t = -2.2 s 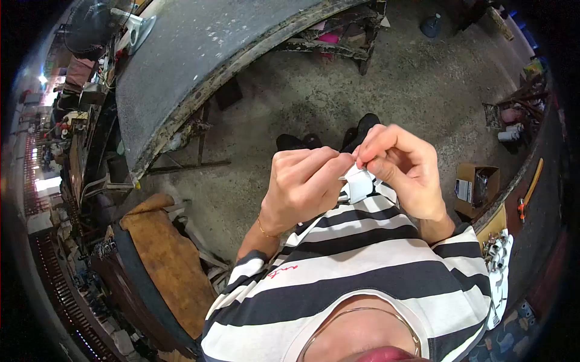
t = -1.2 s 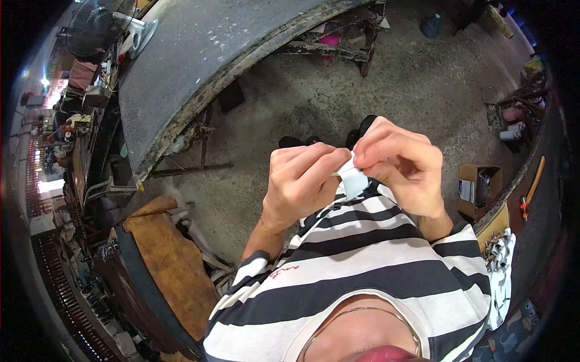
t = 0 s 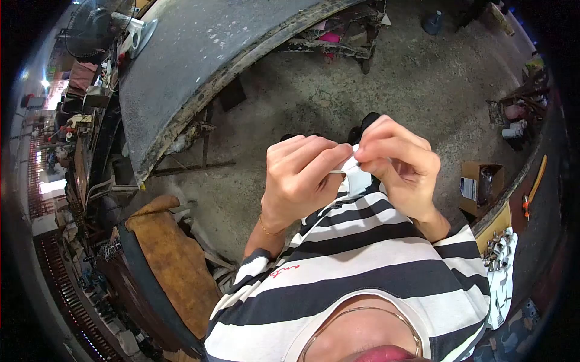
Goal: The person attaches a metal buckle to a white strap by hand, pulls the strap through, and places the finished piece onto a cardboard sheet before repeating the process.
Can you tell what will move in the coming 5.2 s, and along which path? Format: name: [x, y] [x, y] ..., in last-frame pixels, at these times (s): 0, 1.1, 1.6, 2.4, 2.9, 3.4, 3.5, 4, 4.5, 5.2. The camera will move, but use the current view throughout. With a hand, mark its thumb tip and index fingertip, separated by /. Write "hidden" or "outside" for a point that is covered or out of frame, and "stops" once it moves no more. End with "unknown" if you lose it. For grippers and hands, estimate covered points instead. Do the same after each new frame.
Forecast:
white strap: [355, 176] [358, 127] [357, 142] [355, 153] [379, 149] [352, 164] [360, 158] [347, 155] [351, 146] [355, 142]
small metal buckle: hidden [375, 117] [369, 123] [396, 151] [426, 135] [418, 147] [408, 154] [368, 179] [387, 156] [403, 155]
left hand: [329, 165]/[343, 150] [360, 155]/[353, 108] [343, 139]/[347, 114] [338, 147]/[340, 134] [336, 145]/[339, 135] [330, 152]/[342, 139] [330, 146]/[341, 135] [329, 153]/[325, 133] [312, 145]/[313, 135] [293, 131]/[288, 137]
right hand: [358, 168]/[358, 154] [376, 120]/[372, 108] [373, 136]/[369, 120] [393, 156]/[396, 137] [440, 130]/[417, 118] [418, 157]/[407, 119] [387, 185]/[389, 157] [372, 183]/[359, 182] [401, 144]/[377, 154] [417, 146]/[394, 154]

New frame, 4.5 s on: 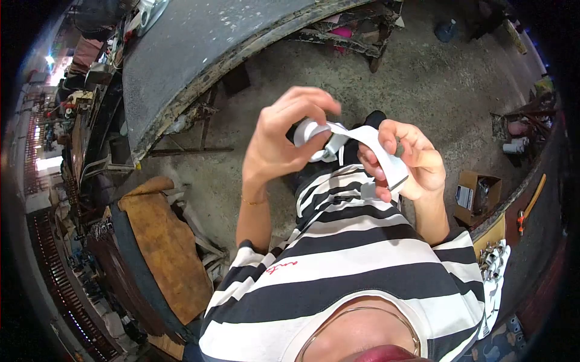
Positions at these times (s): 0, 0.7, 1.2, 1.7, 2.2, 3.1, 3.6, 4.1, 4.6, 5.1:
white strap: [362, 137] [368, 132] [380, 120] [344, 131] [346, 148] [340, 157] [344, 160] [352, 175] [356, 164] [372, 162]
small metal buckle: [399, 150] [415, 150] [417, 163] [382, 195] [378, 136] [358, 139] [358, 132] [362, 157] [390, 137] [387, 120]
left hand: [321, 132]/[323, 122] [303, 115]/[298, 121] [366, 157]/[376, 151] [337, 128]/[340, 118] [347, 145]/[355, 136] [343, 147]/[348, 138] [346, 152]/[353, 143] [350, 157]/[366, 154] [352, 147]/[369, 142] [367, 143]/[377, 139]
right hand: [414, 139]/[389, 147] [430, 143]/[406, 149] [429, 164]/[409, 159] [383, 204]/[374, 192] [379, 146]/[372, 128] [356, 149]/[349, 139] [354, 143]/[348, 133] [371, 154]/[363, 143] [378, 146]/[375, 134] [381, 128]/[380, 119]

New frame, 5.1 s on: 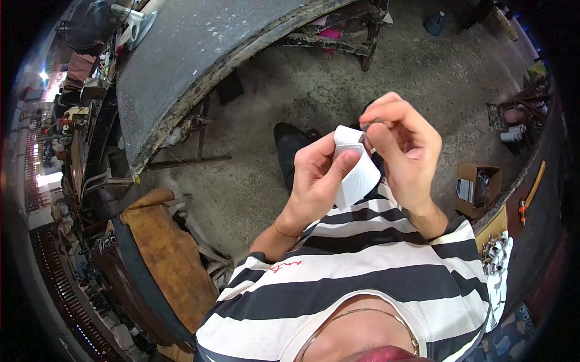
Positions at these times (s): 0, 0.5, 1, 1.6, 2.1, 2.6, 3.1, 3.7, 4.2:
white strap: [358, 169] [363, 169] [345, 168] [355, 184] [365, 183] [366, 182] [362, 181] [364, 170] [370, 162]
small metal buckle: [370, 126] [374, 140] [375, 135] [367, 164] [383, 156] [379, 168] [375, 167] [378, 152] hidden
left hand: [352, 150]/[363, 145] [356, 149]/[365, 141] [336, 149]/[357, 149] [355, 167]/[363, 156] [366, 165]/[373, 157] [366, 166]/[374, 160] [362, 164]/[371, 158] [364, 151]/[370, 149] [368, 153]/[365, 144]
right hand: [364, 134]/[363, 125] [364, 145]/[363, 133] [374, 157]/[372, 119] [370, 162]/[371, 156] [388, 153]/[393, 148] [385, 166]/[387, 160] [378, 167]/[383, 163] [383, 152]/[382, 147] [376, 139]/[379, 139]

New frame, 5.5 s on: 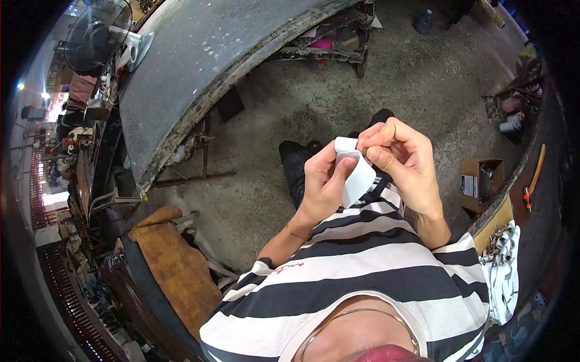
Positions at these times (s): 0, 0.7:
small metal buckle: [364, 151] [369, 163]
right hand: [368, 150]/[370, 148] [374, 167]/[377, 160]

